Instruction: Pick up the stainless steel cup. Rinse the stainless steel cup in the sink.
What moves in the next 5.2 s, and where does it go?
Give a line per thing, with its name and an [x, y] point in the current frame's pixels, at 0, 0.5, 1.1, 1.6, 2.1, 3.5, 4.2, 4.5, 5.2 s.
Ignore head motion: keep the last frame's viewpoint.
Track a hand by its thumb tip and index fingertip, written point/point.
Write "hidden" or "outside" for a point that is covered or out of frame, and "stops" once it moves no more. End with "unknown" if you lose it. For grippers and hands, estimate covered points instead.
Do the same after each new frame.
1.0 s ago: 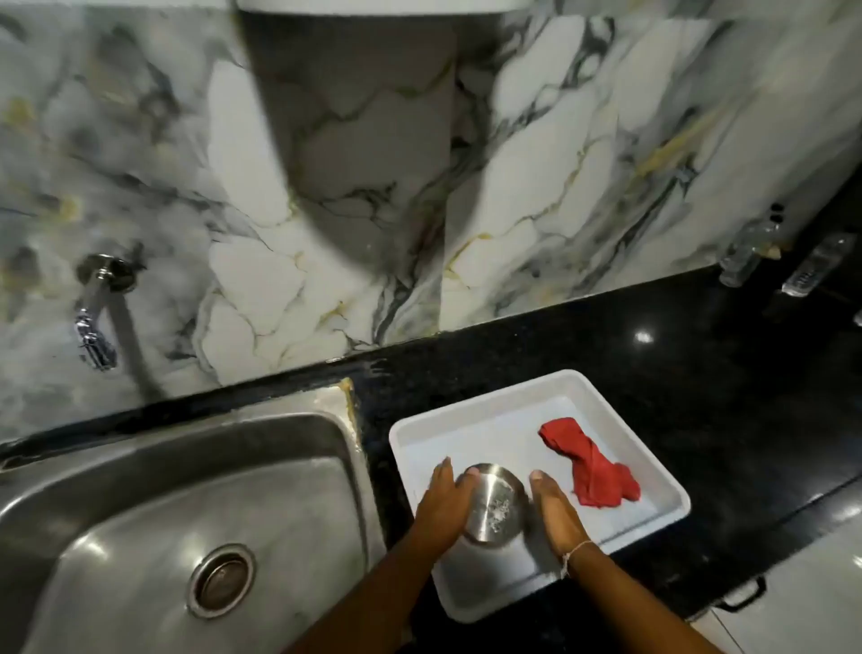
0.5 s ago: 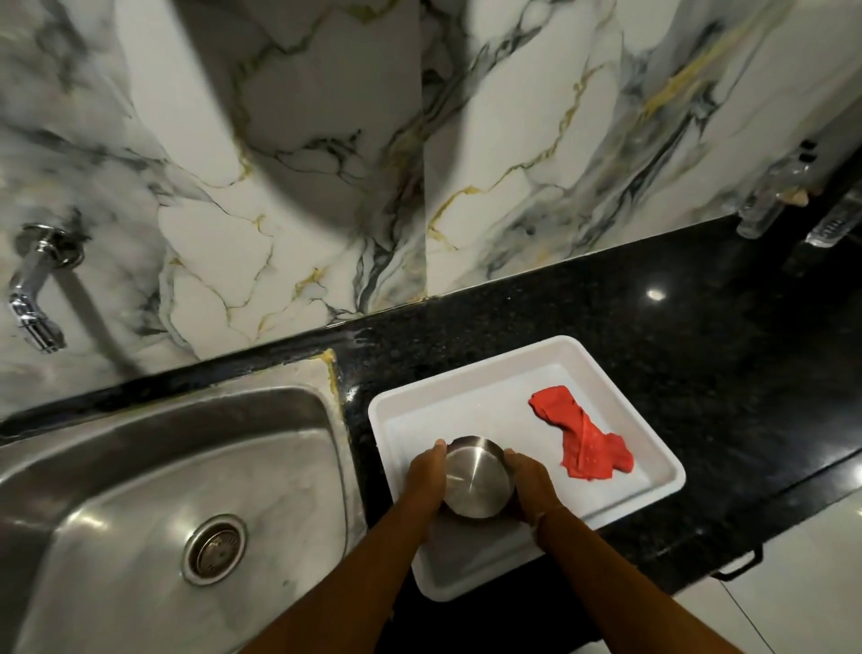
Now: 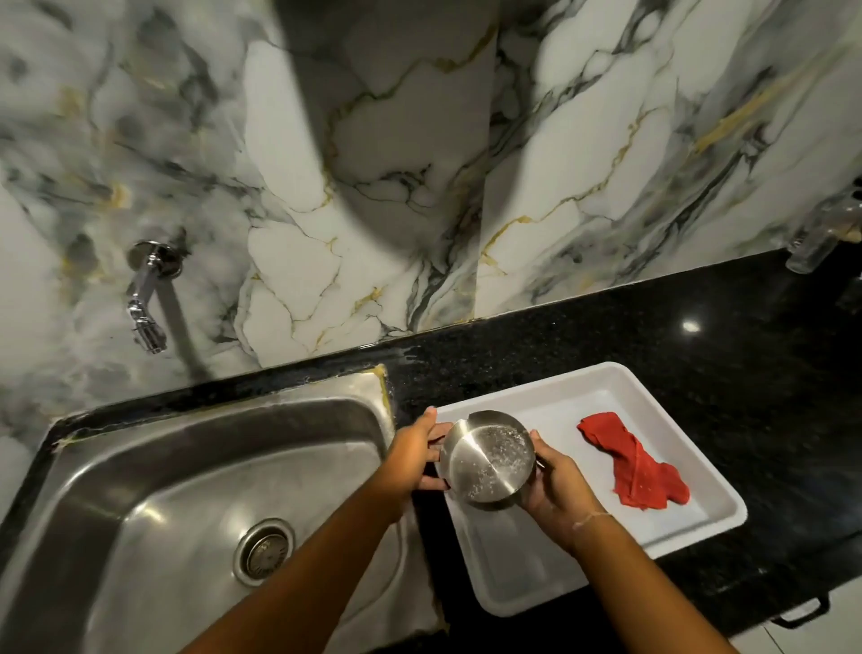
stainless steel cup: [488, 460] [328, 449] [213, 400] [206, 400] [166, 409] [191, 412] [208, 471] [218, 466] [361, 485]
left hand: [432, 409]/[461, 429] [265, 393]/[294, 403] [162, 317]/[152, 337] [164, 328]/[153, 324] [164, 331]/[158, 327] [178, 327]/[129, 279] [175, 321]/[153, 274] [126, 347]/[96, 312] [309, 445]/[360, 453]
right hand: [527, 436]/[503, 440] [352, 414]/[312, 427] [231, 368]/[197, 389] [218, 367]/[195, 390] [178, 369]/[147, 394] [190, 373]/[179, 395] [191, 510]/[181, 461] [203, 439]/[212, 422] [409, 434]/[410, 421]

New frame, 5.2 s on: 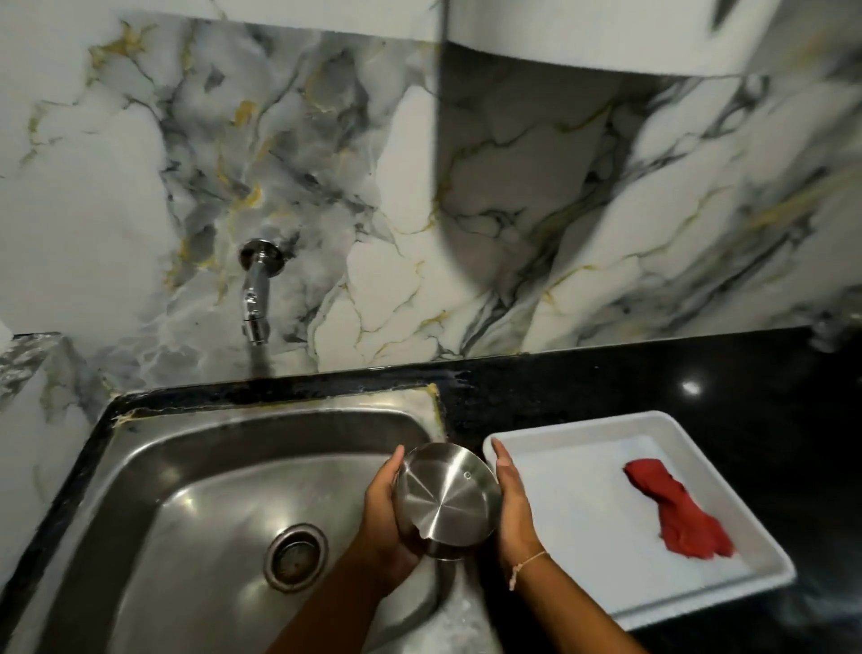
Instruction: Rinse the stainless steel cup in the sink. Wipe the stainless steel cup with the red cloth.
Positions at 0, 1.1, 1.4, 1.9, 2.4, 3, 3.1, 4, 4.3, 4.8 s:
stainless steel cup: [447, 496] [549, 520] [533, 514] [529, 517] [529, 520] [465, 480] [459, 477] [479, 469] [484, 464] [545, 499]
red cloth: [677, 511] [631, 504] [549, 538] [529, 499] [572, 577] [506, 529] [504, 532] [553, 532] [552, 559] [682, 505]
left hand: [408, 451]/[451, 465] [530, 474]/[553, 490] [533, 471]/[552, 488] [523, 465]/[545, 479] [539, 475]/[538, 470] [465, 439]/[475, 465] [452, 438]/[467, 458] [451, 435]/[471, 450] [454, 435]/[464, 448] [515, 480]/[526, 475]
right hand: [494, 453]/[486, 441] [625, 473]/[613, 454] [552, 488]/[538, 475] [556, 532]/[531, 500] [538, 543]/[523, 539] [517, 572]/[496, 541] [522, 590]/[498, 549] [542, 492]/[540, 453] [539, 517]/[541, 484] [681, 487]/[664, 458]

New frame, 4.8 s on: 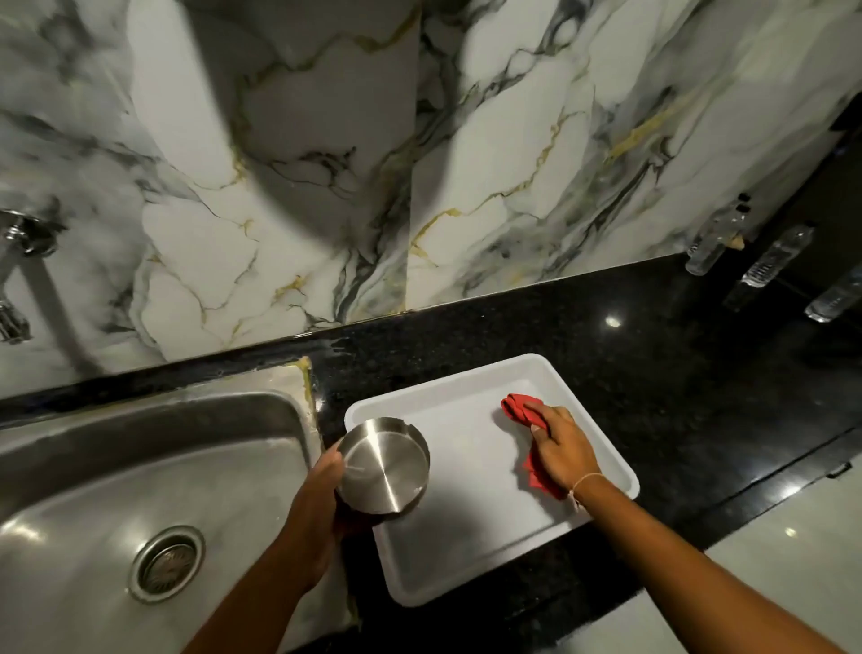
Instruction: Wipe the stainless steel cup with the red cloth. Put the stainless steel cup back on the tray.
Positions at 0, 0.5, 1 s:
stainless steel cup: [382, 467] [412, 469] [444, 458]
red cloth: [536, 445] [537, 433] [558, 449]
left hand: [350, 452]/[363, 444] [371, 457]/[379, 451] [393, 430]/[424, 449]
right hand: [537, 427]/[523, 401] [515, 433]/[529, 409] [487, 425]/[460, 434]

